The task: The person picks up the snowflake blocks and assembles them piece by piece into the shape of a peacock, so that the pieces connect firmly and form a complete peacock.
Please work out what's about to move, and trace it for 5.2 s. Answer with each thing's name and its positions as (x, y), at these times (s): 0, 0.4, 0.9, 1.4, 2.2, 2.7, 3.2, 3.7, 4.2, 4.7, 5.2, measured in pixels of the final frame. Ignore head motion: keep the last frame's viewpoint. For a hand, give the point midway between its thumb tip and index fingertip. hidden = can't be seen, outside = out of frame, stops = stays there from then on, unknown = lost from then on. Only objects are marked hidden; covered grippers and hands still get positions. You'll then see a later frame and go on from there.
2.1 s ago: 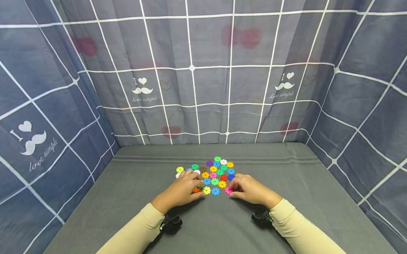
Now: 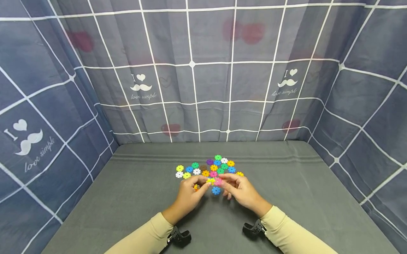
yellow snowflake block: (211, 181) (200, 173) (206, 179) (212, 186) (213, 189) (212, 183) (206, 178) (208, 180) (213, 185) stops
pink snowflake block: (218, 182) (207, 174) (212, 184) (218, 192) (217, 195) (217, 190) (208, 183) (210, 187) (212, 191) (214, 193) (215, 193)
red snowflake block: hidden hidden hidden hidden hidden hidden (233, 185) (228, 181) (221, 185) stops
left hand: (208, 185) (198, 178) (204, 181) (210, 189) (212, 192) (211, 185) (204, 180) (207, 182) (210, 187) stops
right hand: (218, 185) (216, 200) (216, 192) (218, 189) (217, 194) (225, 179) (231, 189) (225, 184) (221, 186) (219, 190) (223, 181)

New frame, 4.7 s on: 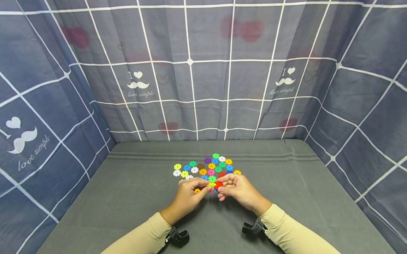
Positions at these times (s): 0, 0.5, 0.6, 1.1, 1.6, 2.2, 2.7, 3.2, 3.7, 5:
pink snowflake block: (212, 191) (213, 191) (208, 191) (206, 190) (208, 192) (210, 194) (211, 194) (203, 189) (208, 191) hidden
red snowflake block: (219, 186) (220, 186) (216, 185) (215, 185) (216, 187) (218, 193) (218, 192) (212, 185) (216, 184) (215, 194)
orange snowflake block: hidden hidden (239, 180) (237, 184) (221, 183) (218, 187) (218, 186) (212, 179) (214, 179) (216, 189)
orange snowflake block: (237, 173) (237, 173) (237, 173) (237, 173) (237, 173) (237, 173) (237, 173) (238, 177) (238, 180) (215, 187)
left hand: (211, 189) (210, 188) (208, 186) (206, 185) (208, 186) (211, 190) (212, 190) (204, 184) (206, 187) (210, 193)
right hand: (217, 188) (221, 180) (229, 175) (236, 186) (222, 184) (218, 189) (219, 187) (230, 179) (233, 184) (215, 193)

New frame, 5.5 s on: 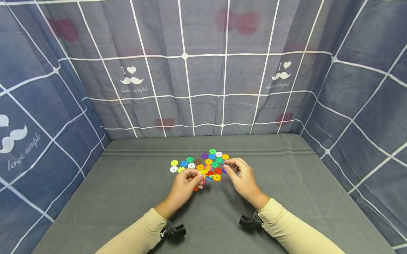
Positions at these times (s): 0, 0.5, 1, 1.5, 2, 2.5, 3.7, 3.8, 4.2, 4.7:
light blue snowflake block: (209, 178) (208, 172) (206, 170) (207, 171) (208, 174) (207, 175) (203, 172) (203, 174) (206, 176) (209, 180)
red snowflake block: (210, 173) (207, 167) (203, 165) (205, 167) (204, 170) (202, 173) hidden hidden (202, 172) (205, 176)
orange snowflake block: (207, 169) (200, 165) (196, 163) (198, 165) (197, 169) (196, 174) (192, 170) (193, 171) (196, 174) (198, 177)
orange snowflake block: (200, 168) (196, 168) (191, 167) (193, 168) (193, 172) (192, 178) (187, 170) (188, 171) (192, 173) (194, 176)
orange snowflake block: (217, 178) (220, 191) (221, 195) (217, 178) (214, 181) (213, 181) (206, 180) (206, 181) (208, 185) (211, 186)
dark blue snowflake block: (225, 171) (225, 171) (225, 171) (225, 171) (225, 171) (225, 171) (225, 171) (225, 171) (224, 177) (228, 180)
right hand: (220, 169) (216, 190) (216, 197) (214, 182) (211, 183) (211, 184) (221, 175) (223, 174) (224, 181) (224, 182)

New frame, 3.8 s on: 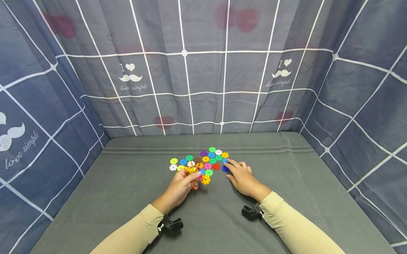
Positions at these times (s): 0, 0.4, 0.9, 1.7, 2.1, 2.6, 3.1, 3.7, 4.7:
pink snowflake block: (202, 177) (204, 182) hidden hidden hidden (206, 186) (205, 187) hidden hidden
light blue snowflake block: (203, 172) (206, 175) (208, 179) (212, 181) (211, 183) hidden hidden hidden hidden
red snowflake block: hidden (202, 170) (205, 175) (207, 178) (207, 180) (207, 173) (206, 174) (208, 178) (210, 184)
orange snowflake block: (193, 169) (196, 173) (198, 176) (200, 180) (200, 182) (200, 172) (201, 173) (203, 176) (205, 180)
orange snowflake block: (188, 169) (191, 172) (194, 175) (196, 178) (195, 180) (194, 174) hidden hidden hidden
orange snowflake block: (206, 180) (208, 183) (210, 185) (212, 188) (213, 189) (210, 188) (209, 190) (207, 195) (209, 196)
dark blue snowflake block: (225, 169) (224, 175) (228, 178) (216, 181) (215, 182) (214, 179) (213, 180) (214, 186) (216, 190)
light blue snowflake block: (225, 162) (224, 168) (224, 168) (224, 168) (224, 168) (224, 168) (227, 181) (217, 178) (215, 181)
left hand: (197, 175) (202, 179) (206, 183) (207, 187) (208, 188) (203, 184) (205, 183) (205, 185) (207, 190)
right hand: (223, 172) (224, 180) (224, 180) (213, 183) (212, 184) (228, 169) (224, 182) (217, 177) (215, 182)

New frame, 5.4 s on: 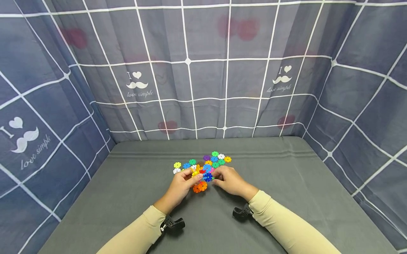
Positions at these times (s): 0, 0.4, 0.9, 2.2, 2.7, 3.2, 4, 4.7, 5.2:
red snowflake block: (202, 171) (203, 173) hidden (214, 190) (211, 184) (198, 169) hidden hidden hidden
orange snowflake block: (203, 186) (203, 187) (199, 191) (205, 201) (203, 195) (194, 183) hidden hidden hidden
dark blue snowflake block: (208, 177) (208, 179) (207, 184) (214, 197) (212, 191) (203, 177) (208, 197) stops
light blue snowflake block: (207, 169) (208, 170) (210, 174) (219, 189) (216, 183) (204, 168) (217, 190) stops
green snowflake block: (214, 178) (215, 180) (219, 172) (214, 180) (212, 172) (198, 159) (219, 182) stops
left hand: (198, 179) (198, 181) (200, 183) (209, 193) (204, 187) (196, 171) (210, 193) (211, 192) (210, 186)
right hand: (211, 180) (210, 181) (217, 172) (213, 182) (214, 168) (216, 171) (216, 174) (213, 178) (211, 177)

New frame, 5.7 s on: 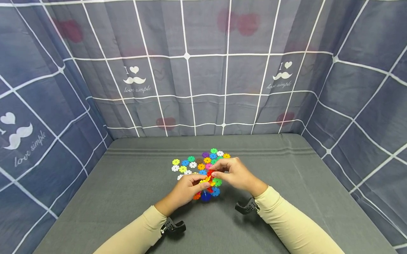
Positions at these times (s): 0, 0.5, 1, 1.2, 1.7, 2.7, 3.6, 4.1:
red snowflake block: hidden (201, 168) (195, 160) hidden hidden hidden hidden hidden
orange snowflake block: hidden (199, 182) (200, 170) stops
dark blue snowflake block: (206, 197) (206, 175) (202, 162) stops
light blue snowflake block: (216, 192) (208, 165) (198, 155) (197, 153) (195, 153) (194, 155) (189, 154) (193, 155)
green snowflake block: (218, 182) (200, 158) (189, 153) (187, 151) (185, 154) (183, 154) (179, 154) (183, 154)
red snowflake block: (211, 174) (191, 158) (180, 158) (178, 156) (178, 160) (176, 159) (172, 159) (176, 159)
orange snowflake block: (195, 186) (195, 186) (195, 186) (200, 190) (208, 173) (206, 172) (202, 171) (202, 174)
light blue snowflake block: (202, 172) (202, 172) (202, 172) (202, 172) (202, 172) (202, 172) (202, 172) (208, 181)
left hand: (210, 184) (194, 170) (188, 168) (188, 167) (190, 168) (194, 171) (191, 169) (192, 172)
right hand: (209, 175) (217, 164) (194, 190) (198, 192) (207, 172) (205, 173) (206, 172) (206, 185)

